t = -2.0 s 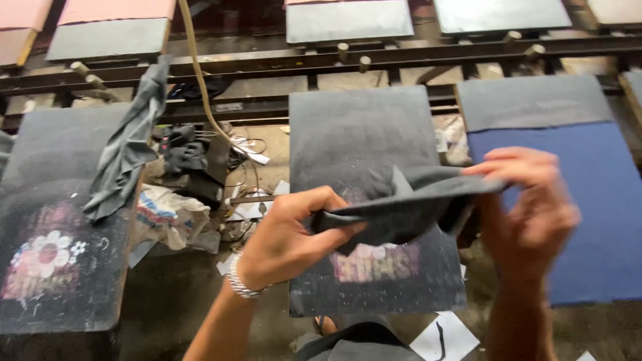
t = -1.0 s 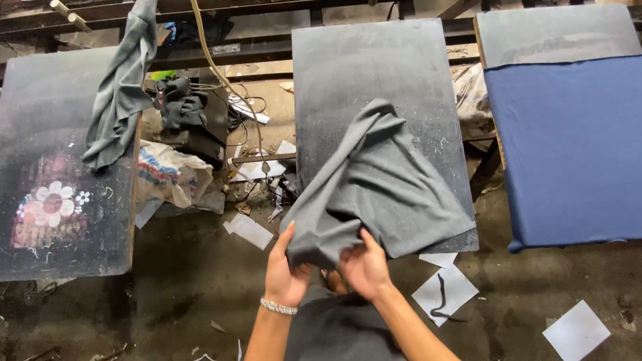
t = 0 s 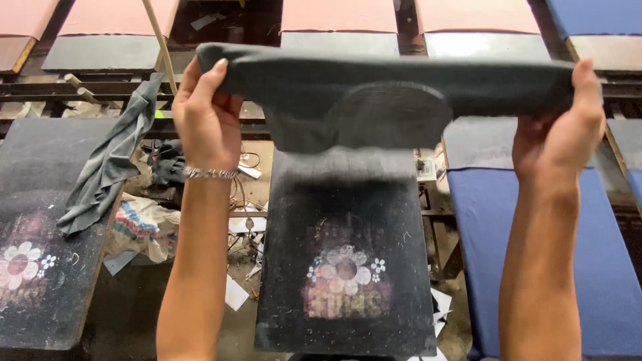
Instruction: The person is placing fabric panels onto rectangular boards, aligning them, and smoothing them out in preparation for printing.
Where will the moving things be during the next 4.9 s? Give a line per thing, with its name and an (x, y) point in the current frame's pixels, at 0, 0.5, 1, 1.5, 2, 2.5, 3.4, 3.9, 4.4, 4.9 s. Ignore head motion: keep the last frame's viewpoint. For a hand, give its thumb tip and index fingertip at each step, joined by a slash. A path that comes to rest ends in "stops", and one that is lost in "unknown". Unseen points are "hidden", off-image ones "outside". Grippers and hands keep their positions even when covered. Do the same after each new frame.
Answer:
grey fabric panel: (376, 100) (345, 163) (346, 220) (347, 248) (346, 247) (348, 249) (348, 258) (353, 255) (348, 248) (348, 249)
left hand: (225, 67)/(214, 50) (265, 216)/(254, 208) (258, 311)/(243, 295) outside/(240, 341) outside/(243, 347) (248, 285)/(246, 278) (269, 164)/(266, 165) (272, 161)/(272, 165) (315, 186)/(315, 175) (335, 175)/(333, 160)
right hand: (587, 60)/(565, 55) (428, 221)/(427, 223) (449, 309)/(448, 313) (462, 351)/(459, 359) (450, 359)/outside (446, 290)/(438, 290) (428, 163)/(426, 166) (428, 159)/(426, 163) (371, 184)/(375, 167) (339, 183)/(343, 165)

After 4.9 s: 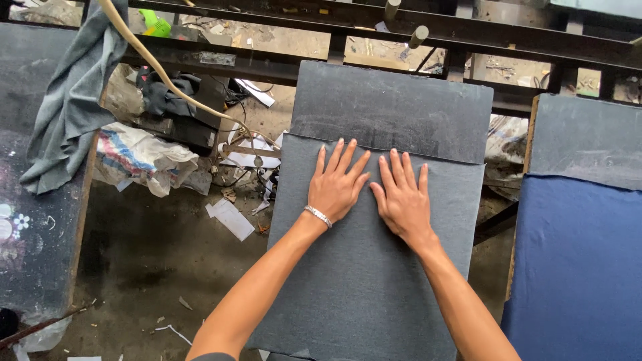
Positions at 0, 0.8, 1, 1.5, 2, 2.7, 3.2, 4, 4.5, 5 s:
grey fabric panel: (366, 251) (367, 254) (367, 256) (384, 237) (373, 226) stops
grey fabric panel: (75, 105) (75, 105) (75, 105) (75, 105) (75, 105) (85, 91) (106, 123) outside outside outside
left hand: (368, 174)/(369, 151) (347, 199)/(336, 170) (350, 247)/(354, 222) (352, 321)/(350, 286) outside outside/(1, 236) (30, 100)/(26, 119) outside outside outside
right hand: (371, 183)/(381, 158) (409, 207)/(434, 179) (369, 256)/(385, 226) (375, 284)/(401, 253) outside/(250, 360) (44, 168)/(76, 178) (94, 185)/(93, 190) outside outside outside

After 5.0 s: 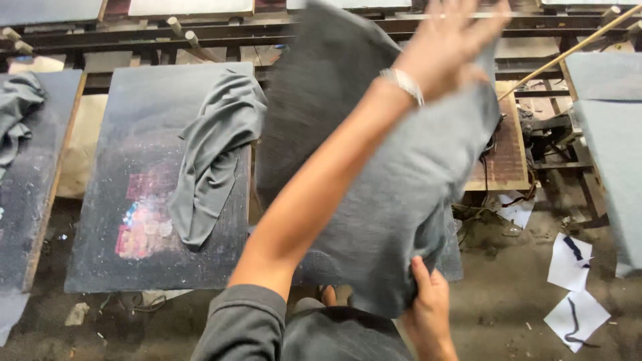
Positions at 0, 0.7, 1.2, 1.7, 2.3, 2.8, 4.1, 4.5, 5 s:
grey fabric panel: (386, 165) (403, 230) (415, 140) (393, 3) (367, 149) (374, 194) (365, 182) (366, 177) (366, 172)
left hand: (473, 73)/(498, 26) (305, 226)/(312, 216) (284, 73)/(284, 70) (287, 12)/outside (292, 226)/(278, 210) (292, 287)/(276, 271) (339, 292)/(334, 297) (286, 152)/(275, 153) (278, 107)/(278, 111)
right hand: (417, 259)/(403, 259) (503, 348)/(507, 334) (585, 48)/(578, 61) (511, 31)/(506, 22) (467, 214)/(463, 216) (485, 269)/(479, 269) (436, 297)/(430, 297) (465, 152)/(454, 163) (442, 98)/(445, 97)

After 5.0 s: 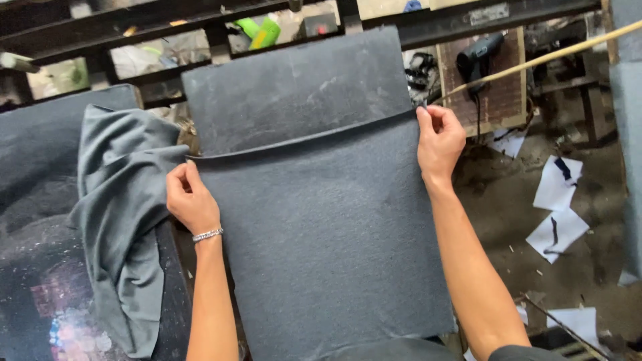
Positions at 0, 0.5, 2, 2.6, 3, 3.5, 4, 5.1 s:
grey fabric panel: (326, 241) (319, 236) (324, 244) (329, 255) (331, 253) (325, 253) (295, 293) (238, 300)
grey fabric panel: (122, 221) (122, 221) (122, 221) (122, 221) (122, 221) (122, 221) (122, 221) (144, 222)
left hand: (190, 163)/(193, 167) (179, 161)/(181, 163) (258, 197)/(247, 180) (308, 178)/(291, 153) (268, 156)/(236, 132) (292, 288)/(279, 264) outside (50, 232)/(60, 231)
right hand: (420, 108)/(425, 107) (421, 97)/(423, 104) (370, 173)/(370, 160) (326, 179)/(331, 147) (352, 148)/(366, 110) (291, 293)/(300, 259) (260, 298)/(287, 264) unknown

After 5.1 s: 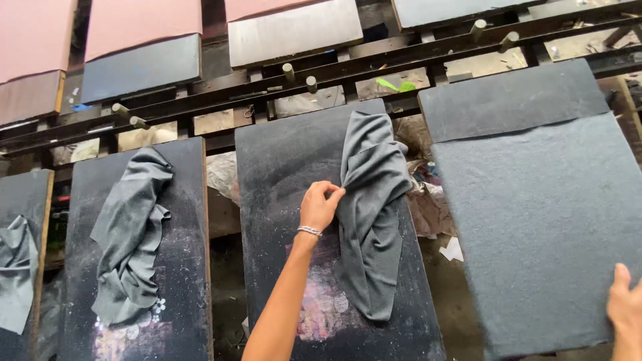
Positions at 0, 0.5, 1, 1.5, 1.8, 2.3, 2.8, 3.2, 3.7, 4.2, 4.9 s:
grey fabric panel: (371, 206) (347, 220) outside (338, 358) (297, 142) (315, 160) (328, 221) (335, 242) (347, 238) (339, 262) (342, 257)
left hand: (342, 190)/(341, 193) (310, 260)/(311, 240) outside (126, 314)/(160, 303) (113, 138)/(120, 118) (230, 253)/(231, 235) (253, 328)/(243, 314) (256, 360)/(247, 340) outside/(250, 353) outside outside

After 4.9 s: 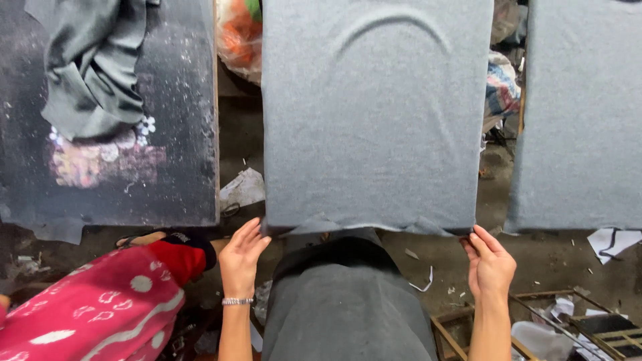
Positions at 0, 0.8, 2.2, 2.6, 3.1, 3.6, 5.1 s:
grey fabric panel: (373, 115) (377, 104) (384, 74) (383, 102) (378, 107) (371, 103) hidden
grey fabric panel: (95, 65) (95, 65) (95, 65) (95, 65) (95, 65) (95, 65) outside
left hand: (271, 239)/(254, 220) outside outside (341, 56)/(326, 28) (339, 57)/(324, 28) (352, 243)/(368, 218) outside
right hand: (474, 235)/(479, 227) (495, 5)/(499, 2) outside (409, 9)/outside (421, 29)/outside (408, 183)/(431, 155) outside/(32, 20)

